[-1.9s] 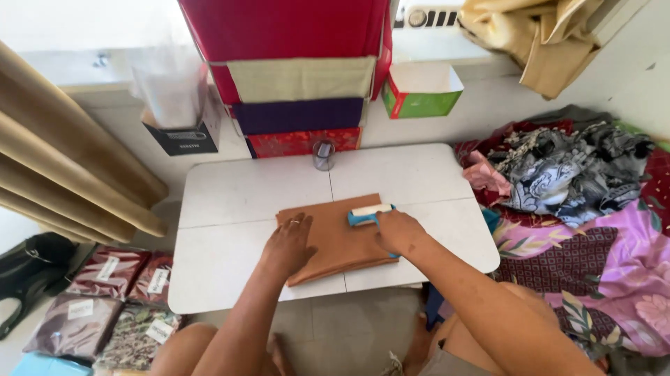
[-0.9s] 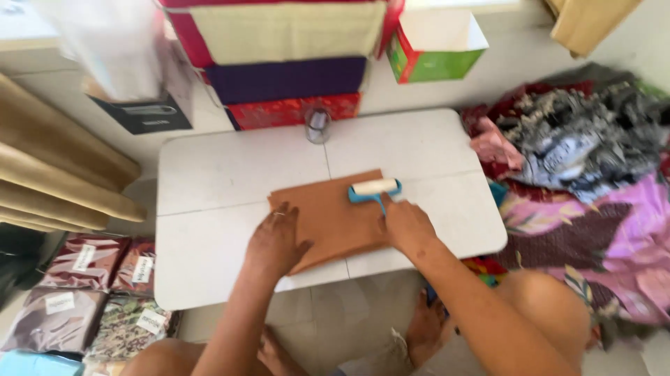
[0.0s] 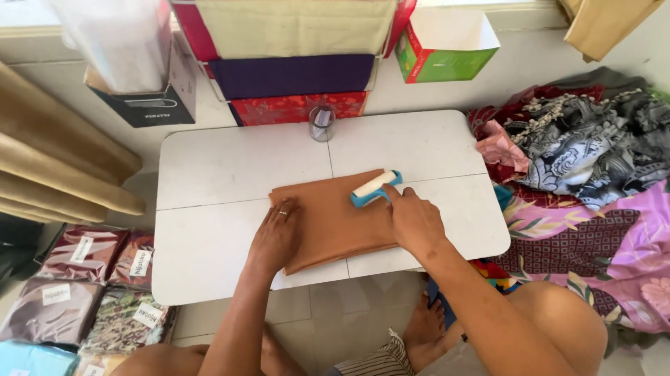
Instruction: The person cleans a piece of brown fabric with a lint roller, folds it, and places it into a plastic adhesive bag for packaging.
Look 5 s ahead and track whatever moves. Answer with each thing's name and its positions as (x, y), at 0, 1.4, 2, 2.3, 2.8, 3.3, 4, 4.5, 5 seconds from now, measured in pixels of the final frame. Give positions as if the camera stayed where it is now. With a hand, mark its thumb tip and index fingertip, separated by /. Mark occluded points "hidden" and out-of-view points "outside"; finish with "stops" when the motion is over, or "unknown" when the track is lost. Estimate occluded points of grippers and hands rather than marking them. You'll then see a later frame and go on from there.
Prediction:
blue lint roller: (378, 190) (384, 222) (306, 238) (348, 208) (315, 201) (290, 204) (392, 184) (382, 178) (385, 232)
left hand: (293, 231)/(299, 210) (284, 239)/(294, 213) (272, 227)/(286, 216) (279, 231)/(286, 215) (278, 234)/(282, 210) (265, 228)/(262, 189) (291, 234)/(301, 206) (315, 248)/(306, 204) (314, 250)/(306, 205)
right hand: (393, 205)/(387, 190) (417, 218)/(396, 217) (340, 234)/(315, 237) (375, 196)/(364, 203) (340, 194)/(325, 197) (312, 192)/(301, 202) (423, 181)/(402, 176) (394, 193)/(392, 183) (402, 233)/(408, 230)

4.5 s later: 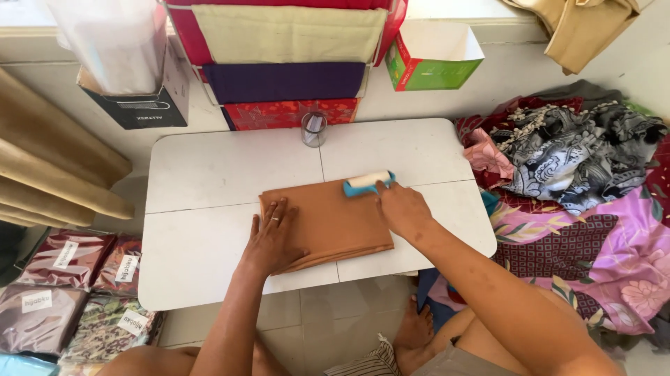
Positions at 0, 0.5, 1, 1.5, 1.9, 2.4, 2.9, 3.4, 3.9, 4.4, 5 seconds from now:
folded brown fabric: (326, 223) (326, 223) (326, 223) (326, 223) (326, 223) (326, 223) (333, 243) (343, 191) (336, 216) (330, 224) (330, 224)
blue lint roller: (370, 185) (372, 238) (360, 241) (408, 89) (454, 16) (461, 56) (461, 56) (461, 56) (461, 56) (443, 52) (345, 203)
left hand: (303, 254)/(295, 210) (302, 256)/(295, 211) (297, 265)/(295, 213) (297, 258)/(288, 212) (285, 227)/(275, 199) (282, 214)/(288, 187) (293, 222)/(292, 213) (289, 199)/(285, 197) (306, 231)/(306, 218) (301, 249)/(306, 222) (289, 242)/(296, 213)
right hand: (381, 200)/(380, 190) (388, 239)/(394, 236) (388, 239)/(368, 236) (450, 149)/(441, 90) (458, 63)/(475, 31) (403, 78)/(418, 44) (363, 204)/(361, 195) (397, 185)/(397, 179) (405, 211)/(399, 199) (453, 65)/(462, 39) (376, 215)/(365, 201)

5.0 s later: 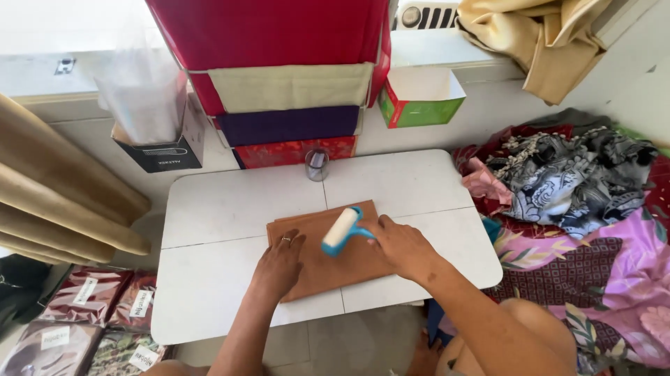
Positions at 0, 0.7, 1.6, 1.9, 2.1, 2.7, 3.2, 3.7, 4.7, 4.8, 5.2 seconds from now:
blue lint roller: (345, 230) (351, 240) (355, 220) (330, 225) (333, 231) (368, 221) (380, 233) (373, 212) (378, 242) (346, 250) (387, 253)
left hand: (295, 268)/(301, 240) (294, 280)/(291, 238) (297, 272)/(287, 235) (295, 276)/(289, 234) (295, 278)/(289, 233) (295, 278)/(289, 232) (296, 285)/(290, 233) (294, 292)/(291, 232) stops
right hand: (374, 240)/(365, 228) (380, 237)/(365, 235) (382, 211)/(364, 211) (357, 223)/(347, 219) (355, 224)/(346, 226) (399, 218)/(377, 212) (398, 244)/(391, 234) (388, 227)/(387, 214) (408, 240)/(387, 235) (380, 254)/(360, 246) (422, 250)/(398, 242)

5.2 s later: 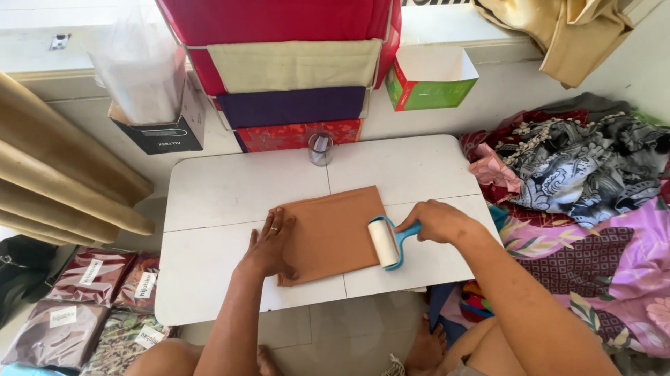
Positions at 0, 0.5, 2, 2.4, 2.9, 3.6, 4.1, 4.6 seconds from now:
blue lint roller: (388, 241) (306, 258) (301, 219) (288, 220) (357, 207) (368, 191) (379, 214) (341, 253)
left hand: (293, 278)/(290, 218) (276, 248)/(276, 220) (260, 242)/(262, 214) (265, 239)/(269, 214) (285, 249)/(290, 231) (287, 264)/(291, 229) (290, 266)/(293, 230) (289, 276)/(293, 229)
right hand: (423, 239)/(400, 231) (340, 256)/(319, 251) (319, 209)/(326, 219) (312, 209)/(315, 222) (388, 202)/(372, 201) (384, 205)/(378, 195) (394, 227)/(391, 222) (369, 254)/(360, 247)

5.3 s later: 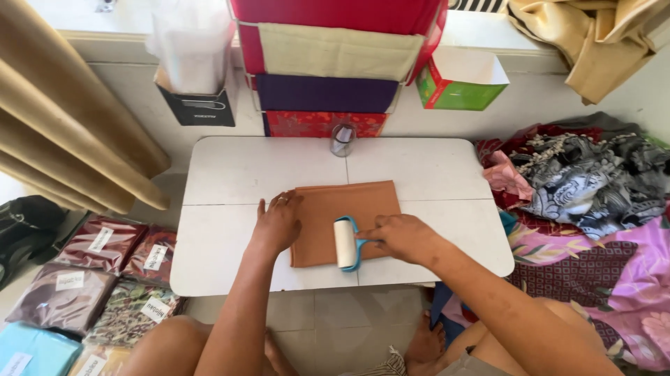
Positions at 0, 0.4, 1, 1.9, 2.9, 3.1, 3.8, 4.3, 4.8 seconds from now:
folded brown fabric: (345, 222) (345, 222) (345, 222) (345, 222) (345, 222) (345, 222) (346, 223) (374, 228) (366, 229)
blue lint roller: (350, 243) (309, 236) (301, 200) (411, 162) (484, 77) stops
left hand: (293, 224)/(300, 199) (288, 218)/(294, 197) (288, 217)/(287, 186) (306, 220)/(300, 195) (346, 228)/(326, 194) (346, 233)/(327, 201) (364, 215)/(348, 188) (397, 203)/(377, 187) (338, 201)/(338, 198)
right hand: (377, 247)/(360, 240) (331, 233)/(327, 231) (323, 196)/(306, 193) (464, 194)/(451, 175) (377, 210)/(404, 184) (379, 221)/(385, 197) (391, 210)/(417, 197) (407, 195)/(409, 188) (355, 220)/(356, 205)

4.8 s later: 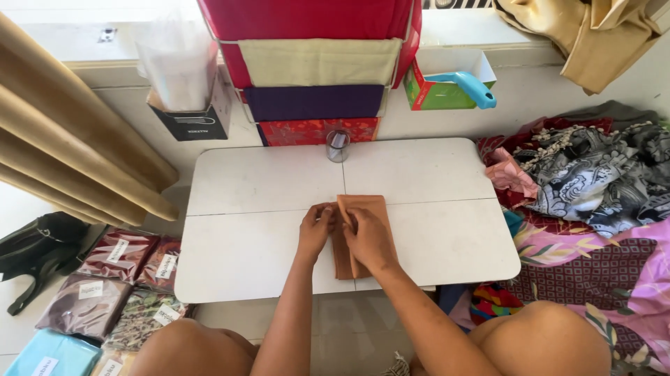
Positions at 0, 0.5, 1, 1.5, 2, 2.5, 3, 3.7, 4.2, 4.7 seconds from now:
folded brown fabric: (359, 236) (354, 235) (351, 228) stops
blue lint roller: (463, 84) (463, 84) (463, 84) (439, 69) (380, 222) (366, 193) (366, 216) (371, 240) (379, 237) (344, 246)
left hand: (331, 209)/(332, 206) (346, 242)/(351, 219) (338, 242)/(334, 213) (334, 244)/(336, 223) (343, 253)/(331, 210) (343, 257)/(332, 209) (342, 257)/(332, 208) (337, 255)/(332, 208) (333, 254)/(331, 207) (311, 233)/(332, 210)
right hand: (346, 228)/(349, 213) (352, 233)/(363, 210) (365, 175)/(367, 155) (451, 78)/(454, 50) (396, 231)/(394, 217) (378, 201)/(376, 195) (382, 214)/(379, 210) (400, 236)/(383, 227) (406, 235)/(390, 226) (366, 248)/(358, 241)

